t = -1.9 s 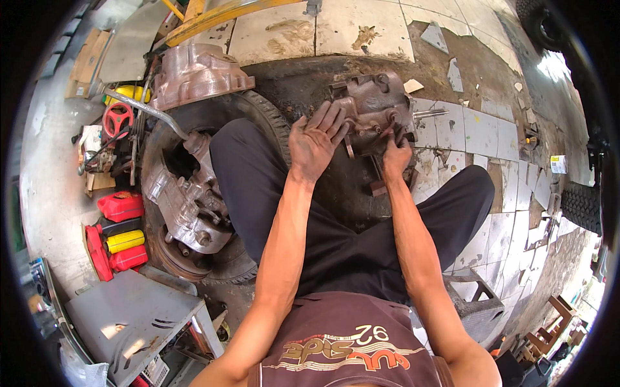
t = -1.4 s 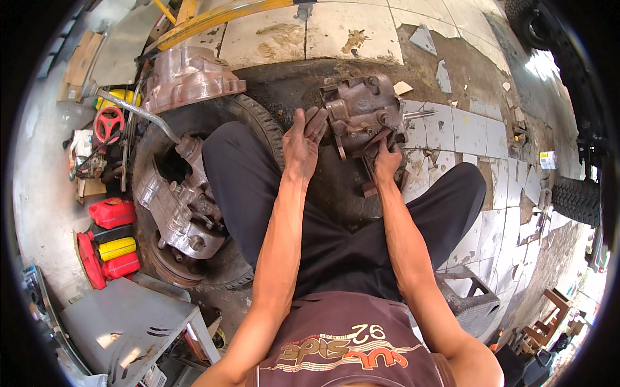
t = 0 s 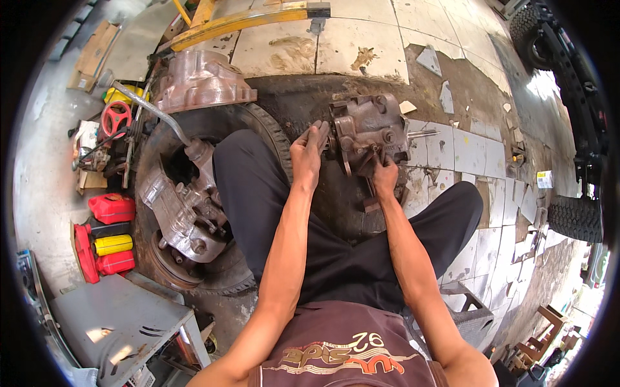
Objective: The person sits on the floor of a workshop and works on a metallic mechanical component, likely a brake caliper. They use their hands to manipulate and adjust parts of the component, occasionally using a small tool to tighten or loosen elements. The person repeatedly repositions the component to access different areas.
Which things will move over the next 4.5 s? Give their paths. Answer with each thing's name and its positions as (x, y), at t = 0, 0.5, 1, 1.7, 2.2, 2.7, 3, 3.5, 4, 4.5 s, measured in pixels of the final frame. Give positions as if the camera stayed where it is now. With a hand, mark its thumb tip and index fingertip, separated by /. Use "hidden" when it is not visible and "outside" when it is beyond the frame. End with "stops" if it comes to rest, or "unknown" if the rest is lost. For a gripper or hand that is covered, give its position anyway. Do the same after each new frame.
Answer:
small rusty brown metal tool: (369, 160) (365, 162) (368, 161) (372, 159) (362, 160) (364, 160) (360, 160) (360, 162) (362, 173) (364, 176)
left hand: (315, 125)/(323, 123) (320, 133)/(317, 139) (312, 129)/(322, 126) (314, 126)/(317, 131) (310, 126)/(315, 127) (305, 126)/(311, 128) (290, 132)/(304, 129) (309, 130)/(315, 137) (313, 137)/(323, 143) (335, 147)/(328, 144)
right hand: (381, 150)/(382, 156) (373, 155)/(377, 154) (373, 153)/(374, 157) (382, 153)/(379, 153) (364, 158)/(368, 161) (368, 159)/(372, 158) (367, 158)/(369, 160) (358, 164)/(362, 161) (364, 168)/(362, 164) (363, 162)/(358, 168)

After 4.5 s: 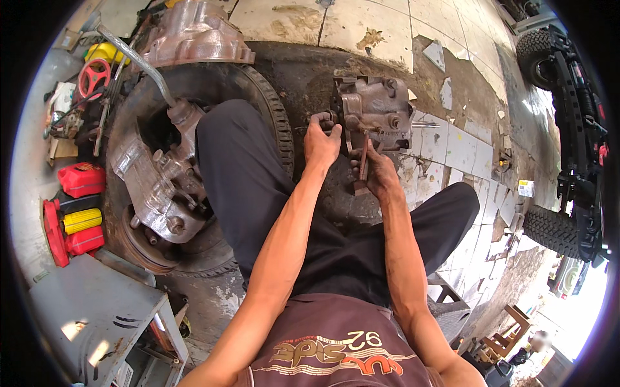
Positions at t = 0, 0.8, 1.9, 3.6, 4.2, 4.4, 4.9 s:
small rusty brown metal tool: (364, 158) (358, 135) (354, 132) stops
left hand: (338, 123)/(330, 118) (336, 125)/(339, 132) (328, 122)/(339, 132) (324, 127)/(333, 136) stops
right hand: (366, 142)/(358, 148) (349, 138)/(357, 141) (345, 132)/(353, 141) (343, 135)/(354, 141) (346, 133)/(352, 142) stops

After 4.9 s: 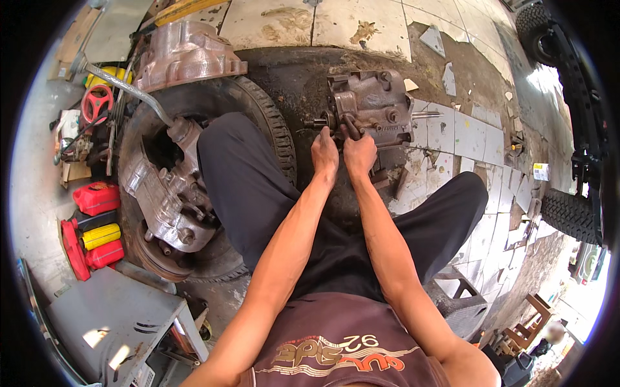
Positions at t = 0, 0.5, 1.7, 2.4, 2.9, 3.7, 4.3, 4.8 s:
small rusty brown metal tool: (351, 128) (354, 129) (375, 153) (332, 151) (336, 139) (343, 143) stops
left hand: (323, 125)/(333, 134) (324, 125)/(334, 129) (328, 132)/(330, 141) (323, 137)/(318, 139) (338, 128)/(322, 119) (339, 129)/(320, 121) (336, 127)/(326, 125) (339, 130)/(328, 125)
right hand: (343, 127)/(356, 133) (347, 131)/(359, 140) (367, 153)/(369, 155) (327, 170)/(329, 175) (397, 123)/(405, 122) (395, 97)/(406, 94) stops

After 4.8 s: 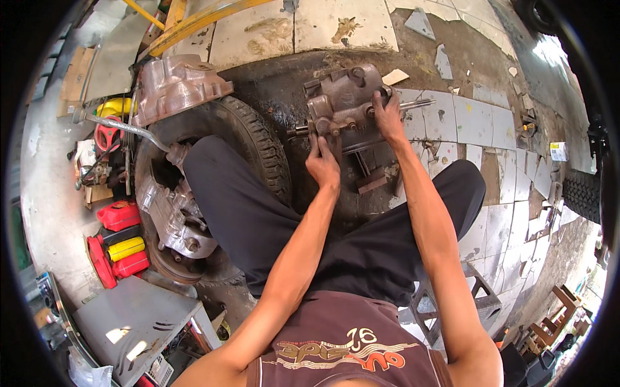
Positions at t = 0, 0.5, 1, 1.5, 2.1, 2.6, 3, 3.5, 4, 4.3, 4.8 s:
small rusty brown metal tool: (332, 146) (336, 151) (337, 156) (329, 147) (338, 158) (332, 148) (334, 158) (328, 153) (323, 151) (324, 155) (322, 158)
left hand: (323, 138)/(314, 134) (326, 144)/(318, 141) (324, 140)/(318, 139) (321, 141)/(313, 138) (326, 143)/(319, 140) (322, 137)/(314, 135) (326, 147)/(317, 141) (314, 141)/(314, 144) (317, 140)/(311, 142) (322, 139)/(320, 145) (323, 146)/(321, 153)

